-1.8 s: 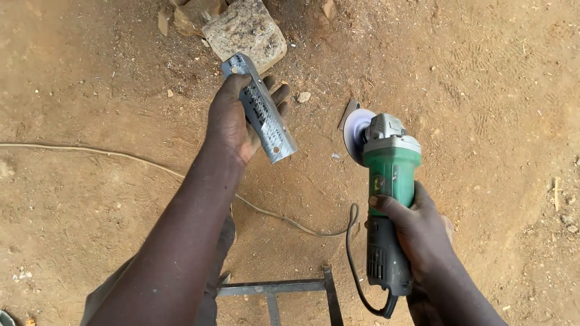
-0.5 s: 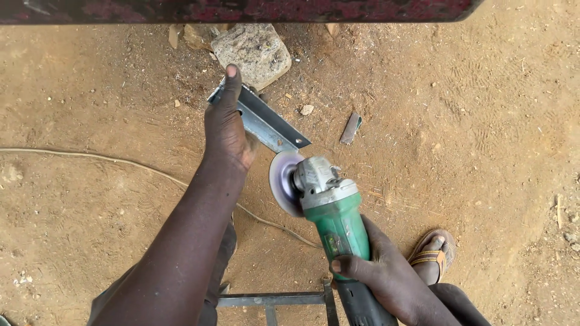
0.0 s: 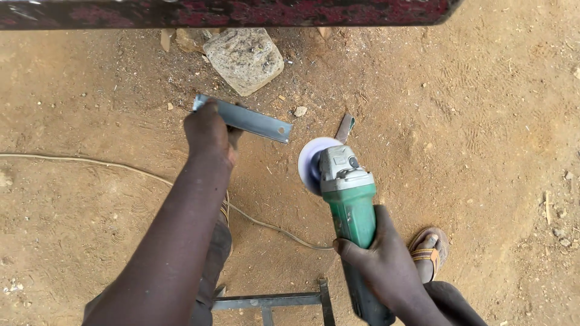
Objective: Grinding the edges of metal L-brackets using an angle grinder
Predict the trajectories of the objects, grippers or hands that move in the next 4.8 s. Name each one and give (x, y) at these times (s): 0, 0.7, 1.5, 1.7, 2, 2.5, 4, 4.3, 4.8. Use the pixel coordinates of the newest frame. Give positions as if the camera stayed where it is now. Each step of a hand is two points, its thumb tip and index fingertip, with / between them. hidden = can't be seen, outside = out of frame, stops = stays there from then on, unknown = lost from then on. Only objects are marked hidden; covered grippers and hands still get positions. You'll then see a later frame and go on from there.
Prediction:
green angle grinder: (352, 220) (360, 202) (369, 206) (358, 212) (355, 213) (354, 214) (365, 207) (355, 206) (371, 206)
metal L-bracket with holes: (243, 119) (263, 128) (261, 118) (260, 117) (267, 123) (263, 120) (270, 125) (262, 124) (257, 114)
left hand: (214, 107)/(217, 102) (238, 108)/(243, 105) (228, 103)/(232, 99) (226, 105)/(230, 102) (235, 103)/(239, 103) (228, 103)/(234, 103) (245, 100)/(248, 101) (236, 98)/(237, 97) (224, 90)/(225, 89)
right hand: (339, 242)/(356, 227) (345, 227)/(365, 209) (358, 219)/(364, 202) (355, 235)/(345, 219) (355, 231)/(335, 230) (352, 239)/(341, 224) (346, 227)/(362, 199) (340, 229)/(352, 206) (357, 227)/(369, 196)

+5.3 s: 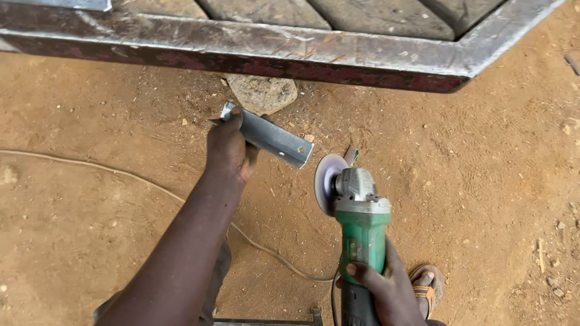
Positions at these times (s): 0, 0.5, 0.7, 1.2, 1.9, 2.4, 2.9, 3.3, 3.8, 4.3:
green angle grinder: (362, 243) (354, 251) (350, 250) (366, 243) (401, 236) (407, 233) (386, 235) (378, 234) (395, 237) (394, 239)
metal L-bracket with holes: (266, 136) (259, 128) (269, 130) (271, 152) (295, 188) (307, 200) (305, 205) (304, 211) (310, 184) (313, 179)
left hand: (239, 111)/(240, 109) (235, 97)/(236, 98) (248, 101)/(252, 105) (270, 113)/(270, 109) (287, 131)/(289, 134) (320, 186)/(312, 194) (322, 190)/(312, 198) (323, 193)/(313, 200) (326, 168)/(316, 178) (322, 148)/(318, 174)
right hand: (350, 267)/(358, 235) (350, 282)/(354, 238) (344, 288)/(346, 246) (360, 257)/(359, 250) (393, 236)/(392, 233) (395, 236)/(398, 230) (371, 249)/(381, 241) (364, 252)/(375, 240) (381, 249)/(389, 242) (379, 247)/(383, 237)

